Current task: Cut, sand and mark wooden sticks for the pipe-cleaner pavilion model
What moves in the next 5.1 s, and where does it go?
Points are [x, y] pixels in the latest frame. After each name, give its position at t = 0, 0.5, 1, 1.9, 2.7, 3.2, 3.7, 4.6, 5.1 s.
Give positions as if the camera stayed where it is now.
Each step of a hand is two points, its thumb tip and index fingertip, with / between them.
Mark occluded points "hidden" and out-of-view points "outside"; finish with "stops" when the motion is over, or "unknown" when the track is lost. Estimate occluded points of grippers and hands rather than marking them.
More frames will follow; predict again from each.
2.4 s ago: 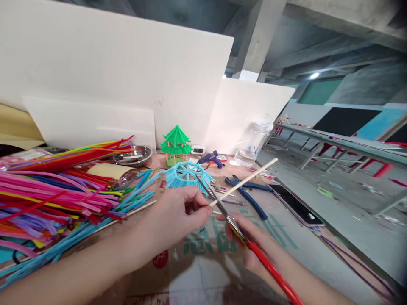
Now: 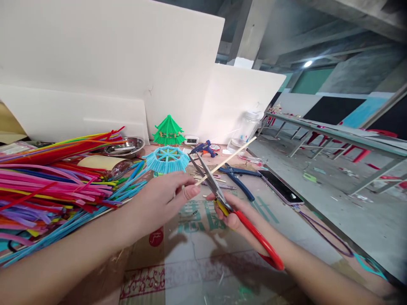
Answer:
scissors with red and yellow handles: [228, 208] [225, 217] [224, 213] [223, 207] [215, 206] [210, 211] [213, 214] [223, 197] [223, 197]
long wooden stick: [228, 159] [228, 167] [217, 164] hidden hidden hidden hidden hidden hidden
short wooden stick: hidden hidden hidden [194, 183] [187, 182] [193, 190] [191, 188] [192, 187] [202, 177]
left hand: [197, 185]/[195, 193] [197, 192]/[196, 204] [195, 186]/[185, 203] [194, 186]/[186, 200] [186, 184]/[190, 188] [191, 192]/[193, 200] [189, 189]/[193, 191] [193, 189]/[191, 202] [130, 160]/[120, 161]
right hand: [228, 216]/[210, 200] [228, 233]/[206, 210] [219, 221]/[209, 217] [206, 213]/[211, 213] [219, 214]/[207, 195] [194, 190]/[190, 188] [198, 214]/[193, 197] [193, 186]/[188, 186] [202, 178]/[200, 171]

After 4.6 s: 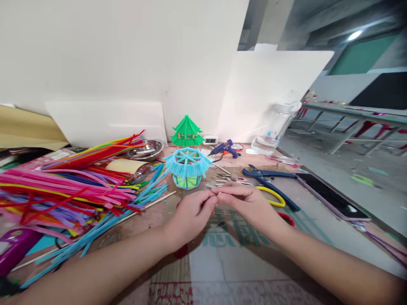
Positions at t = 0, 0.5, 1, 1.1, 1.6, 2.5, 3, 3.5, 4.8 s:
short wooden stick: [216, 195] [228, 186] [248, 182] [248, 184] [244, 194] [220, 233] hidden hidden hidden
short wooden stick: hidden hidden hidden hidden hidden hidden hidden [232, 184] [224, 212]
yellow sandpaper sheet: [125, 166] [121, 163] [208, 171] [254, 228] [224, 223] [212, 241] [213, 245] hidden [161, 206]
left hand: [217, 197]/[215, 212] [150, 164]/[141, 165] [193, 225]/[229, 210] [212, 248]/[236, 235] [198, 226]/[219, 224] [207, 265]/[219, 226] [210, 267]/[223, 232] unknown
right hand: [217, 195]/[212, 194] [229, 186]/[225, 177] [247, 178]/[240, 181] [250, 174]/[242, 178] [246, 186]/[243, 191] [219, 231]/[219, 235] [213, 181]/[210, 180] [243, 181]/[239, 184] [234, 211]/[236, 214]

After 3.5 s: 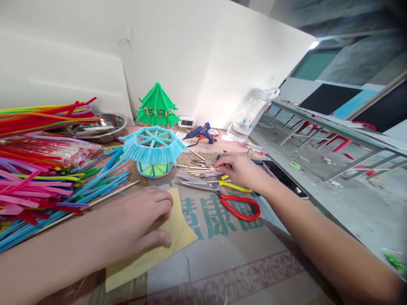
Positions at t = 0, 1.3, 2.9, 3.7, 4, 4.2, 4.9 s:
short wooden stick: [207, 170] [196, 204] [205, 231] [179, 204] [183, 206] [181, 202] [176, 191]
right hand: [219, 167]/[213, 170] [208, 204]/[210, 206] [205, 235]/[193, 225] [192, 205]/[182, 203] [197, 205]/[193, 209] [195, 201]/[195, 200] [196, 195]/[190, 181]

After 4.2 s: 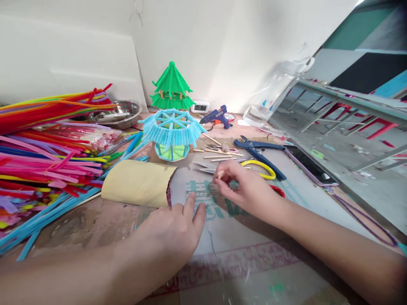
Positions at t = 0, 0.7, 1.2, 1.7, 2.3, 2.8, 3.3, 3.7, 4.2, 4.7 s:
scissors with red and yellow handles: [248, 172] [248, 172] [261, 169] [309, 153] [280, 163] stops
short wooden stick: [201, 185] [195, 173] [195, 173] [195, 173] [195, 173] [195, 173] [189, 173] [201, 179] [202, 180] [196, 187]
left hand: [185, 223]/[203, 206] [187, 220]/[201, 205] [183, 223]/[201, 208] [181, 214]/[203, 202] [182, 217]/[203, 203] [183, 217]/[203, 202] [184, 220]/[200, 202] [199, 216]/[210, 200] [195, 225]/[207, 203] [200, 215]/[206, 202]
right hand: [216, 183]/[216, 182] [216, 178]/[209, 165] [220, 169]/[220, 167] [259, 140]/[250, 127] [217, 168]/[217, 165] [238, 159]/[234, 163] [196, 174]/[194, 176] [210, 180]/[203, 181] [209, 178]/[204, 179] [208, 184]/[195, 186]

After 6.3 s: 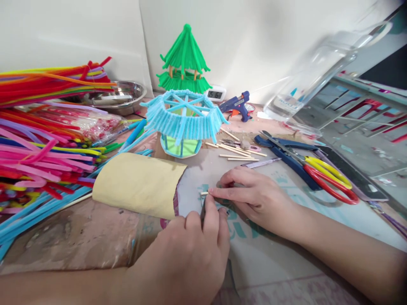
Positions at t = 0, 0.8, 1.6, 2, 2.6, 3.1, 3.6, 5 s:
short wooden stick: [208, 193] [217, 193] stops
purple pen: [262, 163] [262, 163] [261, 164] [363, 193] [291, 188] [285, 191] [289, 191] [289, 193]
left hand: [218, 237]/[224, 212] [202, 230]/[219, 206] [201, 232]/[218, 207] [198, 236]/[219, 209] [202, 237]/[220, 208] [203, 234]/[219, 206] [202, 237]/[219, 208] [199, 237]/[220, 208]
right hand: [225, 194]/[210, 195] [228, 192]/[220, 195] [281, 160]/[277, 166] [271, 175]/[277, 171] [224, 183]/[242, 192] [221, 186]/[237, 195] stops

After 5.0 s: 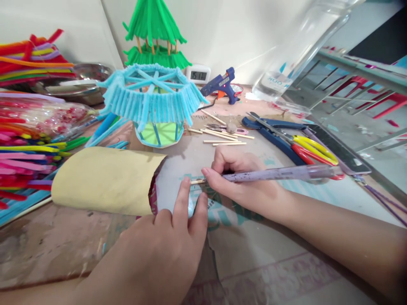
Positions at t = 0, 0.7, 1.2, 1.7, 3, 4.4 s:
short wooden stick: [201, 181] [201, 181] [201, 181] [201, 181] [201, 181] [199, 135]
purple pen: [275, 174] [258, 175] [253, 176] [265, 172] [275, 169] [235, 147]
left hand: [182, 229]/[205, 197] [179, 208]/[201, 193] [186, 206]/[201, 192] [185, 212]/[202, 194] unknown
right hand: [201, 170]/[221, 179] [203, 171]/[222, 181] [203, 172]/[220, 179] [206, 164]/[223, 173] [202, 169]/[221, 177] [213, 132]/[212, 136]

